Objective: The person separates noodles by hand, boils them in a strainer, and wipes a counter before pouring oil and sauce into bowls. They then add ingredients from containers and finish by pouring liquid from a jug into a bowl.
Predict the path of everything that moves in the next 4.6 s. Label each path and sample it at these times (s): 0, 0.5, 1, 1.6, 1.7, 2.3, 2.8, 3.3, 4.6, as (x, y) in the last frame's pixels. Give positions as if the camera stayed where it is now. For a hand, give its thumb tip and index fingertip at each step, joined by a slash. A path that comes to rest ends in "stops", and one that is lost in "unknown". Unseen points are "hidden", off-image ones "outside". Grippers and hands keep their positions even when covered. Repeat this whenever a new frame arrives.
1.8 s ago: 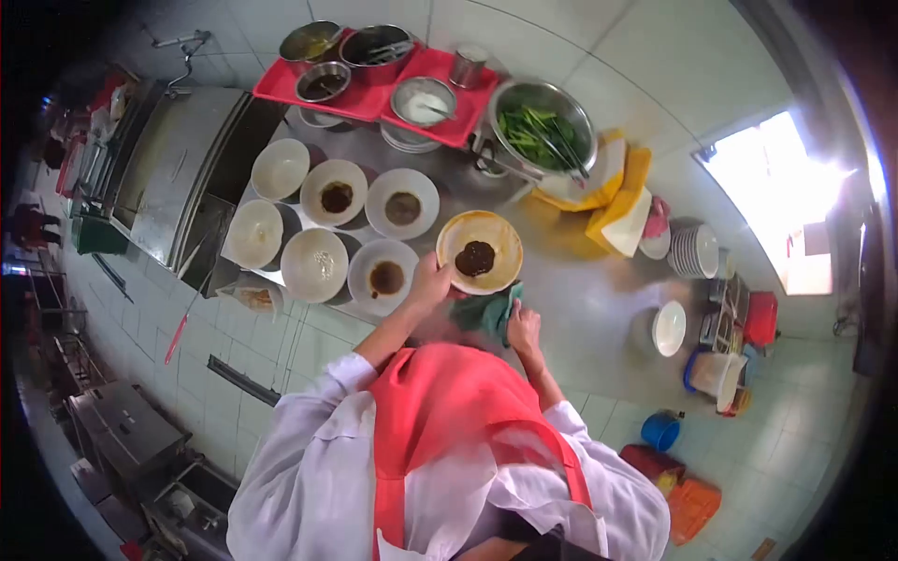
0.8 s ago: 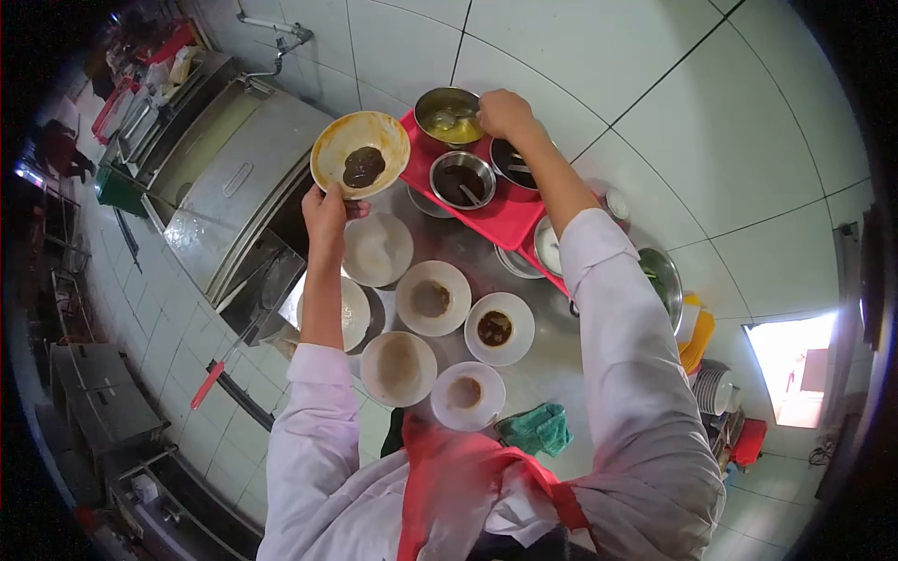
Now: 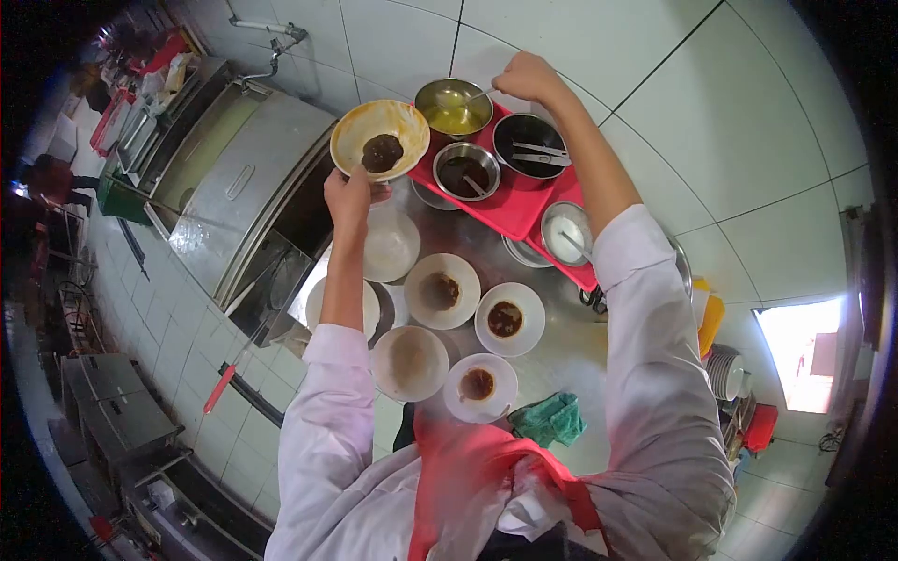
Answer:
yellow sauce-stained bowl: (380, 140) (378, 140) (378, 140) (382, 138) (382, 139) (359, 165) (464, 335) (560, 390) (557, 388)
green cloth: (547, 419) (547, 419) (547, 419) (547, 419) (547, 419) (547, 419) (547, 419) (598, 452) (557, 437)
metal oil spoon: (470, 100) (386, 111) (422, 90) (462, 100) (449, 94) (446, 104) hidden hidden hidden
left hand: (361, 166)/(365, 164) (361, 165)/(367, 162) (362, 168)/(367, 166) (366, 164)/(369, 164) (367, 164)/(370, 164) (340, 196)/(347, 192) (427, 352)/(430, 344) (536, 401)/(536, 390) (572, 459)/(569, 454)
right hand: (497, 81)/(511, 86) (428, 113)/(438, 108) (466, 106)/(472, 106) (499, 102)/(505, 104) (493, 96)/(499, 102) (485, 110)/(491, 120) (572, 285)/(563, 287) (601, 446)/(624, 437) (555, 461)/(549, 450)

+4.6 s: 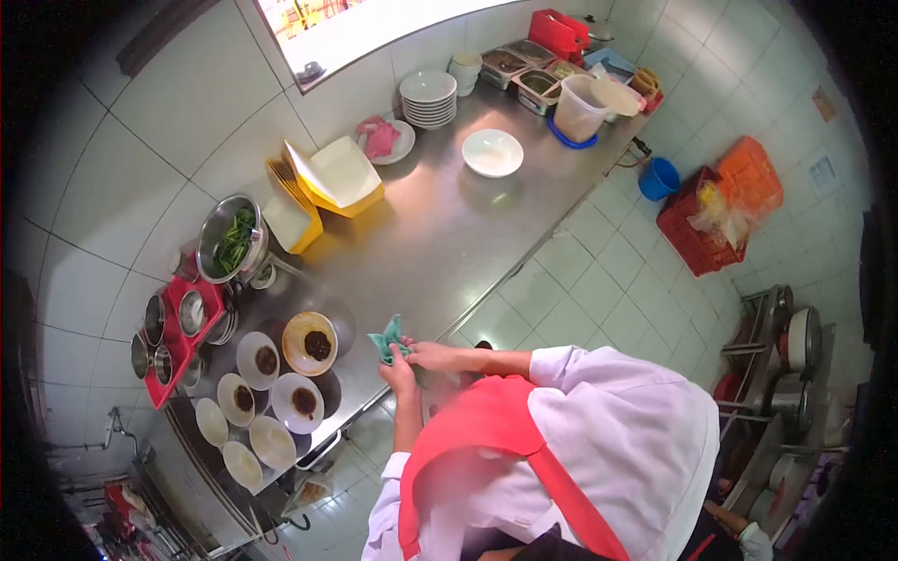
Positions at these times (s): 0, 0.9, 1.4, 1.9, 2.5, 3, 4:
green cloth: (389, 339) (372, 286) stops
left hand: (391, 341)/(398, 338) (445, 258)/(418, 253) (465, 205)/(443, 199) (481, 153)/(463, 139) (552, 71)/(548, 70) (542, 69)/(543, 73) (529, 83)/(530, 86)
right hand: (402, 354)/(403, 350) (561, 55)/(557, 53) (570, 40)/(570, 40) (570, 35)/(572, 37) (569, 31)/(571, 36) (551, 68)/(540, 68) (547, 78)/(549, 78)

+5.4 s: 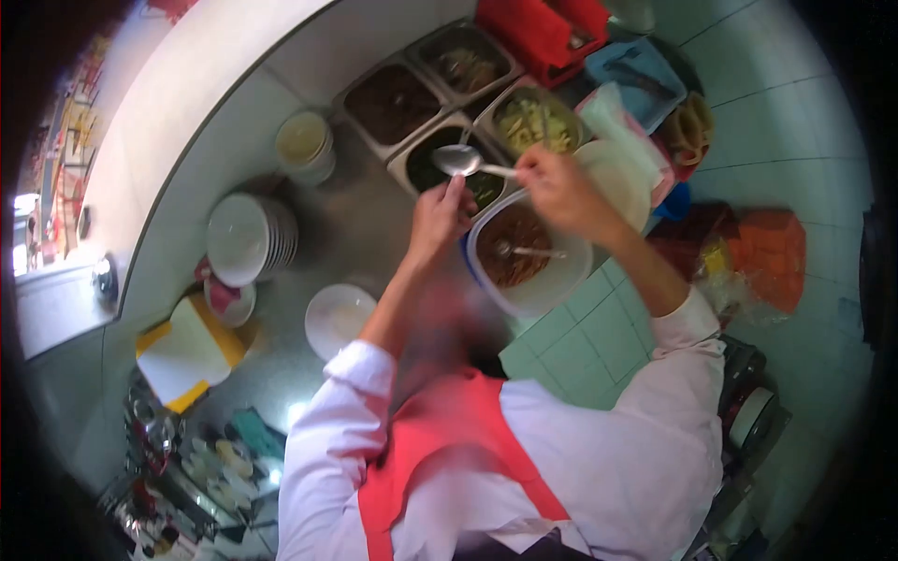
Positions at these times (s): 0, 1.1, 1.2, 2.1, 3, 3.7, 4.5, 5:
metal tablespoon: (474, 164) (348, 333) (345, 327) (350, 338) stops
small cream soup bowl: (302, 139) (302, 139) (302, 139) (301, 142) (336, 143) hidden hidden hidden
left hand: (462, 180)/(470, 199) (361, 349)/(375, 367) (358, 348)/(361, 368) (321, 144)/(282, 145) (347, 148)/(314, 106) (355, 435)/(359, 422) (382, 504)/(379, 489) (337, 552)/(325, 549)
right hand: (523, 170)/(524, 170) (562, 76)/(569, 58) (556, 71)/(566, 52) (394, 347)/(401, 350) (341, 179)/(327, 68) outside (280, 496)/(254, 486) (316, 525)/(303, 510)

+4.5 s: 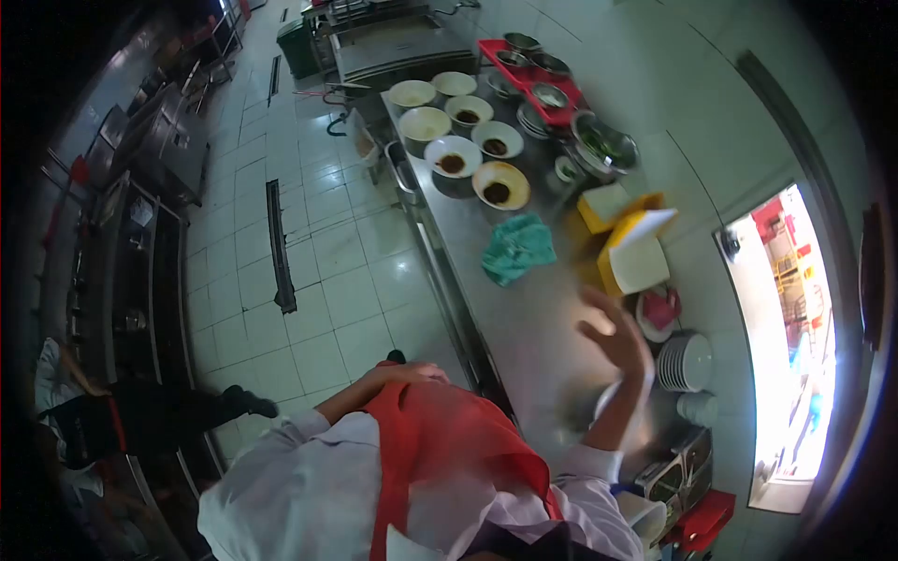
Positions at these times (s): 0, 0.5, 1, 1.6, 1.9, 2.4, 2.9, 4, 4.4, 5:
left hand: (441, 389)/(447, 384) (313, 229)/(321, 212) (255, 280)/(253, 286) (226, 186)/(226, 193) (217, 109)/(219, 113) (222, 132)/(224, 136) (227, 64)/(227, 68) (262, 48)/(263, 49) (252, 54)/(252, 57) (253, 60)/(253, 62)
right hand: (582, 328)/(592, 292) (393, 247)/(409, 234) (284, 23)/(293, 17) outside outside outside (279, 45)/(284, 47) (298, 32)/(299, 34) (308, 43)/(313, 43) (322, 35)/(319, 39)

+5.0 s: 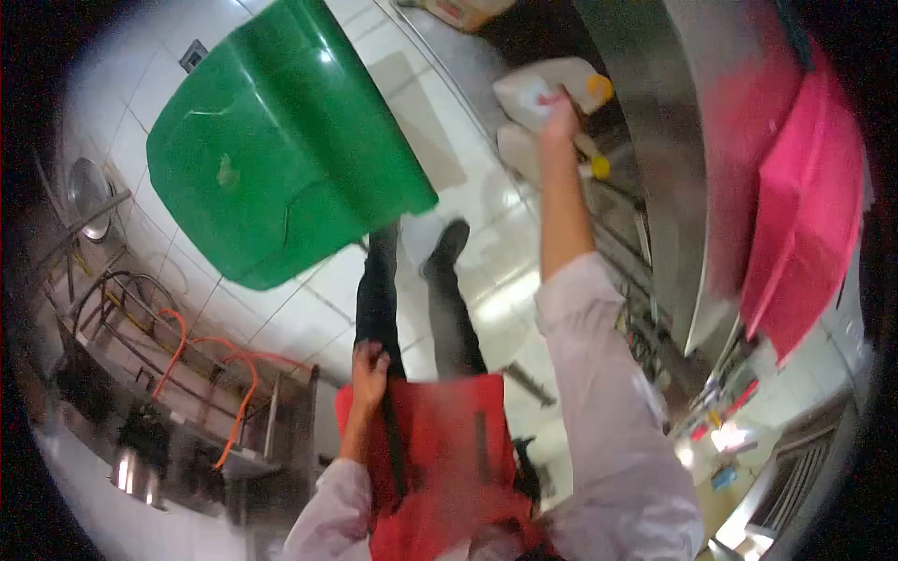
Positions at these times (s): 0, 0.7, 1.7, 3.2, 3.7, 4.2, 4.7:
white plastic jug with orange cap: (550, 91) (572, 76) (572, 76) hidden hidden hidden hidden
oil jug with yellow cap: (533, 151) (561, 153) (529, 197) (584, 458) (591, 486) (609, 491) (626, 494)
left hand: (385, 359)/(379, 349) (402, 362)/(398, 354) (412, 350)/(405, 343) (614, 483)/(614, 486) (622, 480)/(628, 477) (629, 494)/(623, 499) (642, 493)/(641, 494)
right hand: (557, 90)/(546, 107) (590, 146)/(618, 154) (619, 236)/(605, 223) (591, 483)/(593, 471) (618, 507)/(620, 501) (619, 502)/(619, 501) (636, 504)/(635, 502)

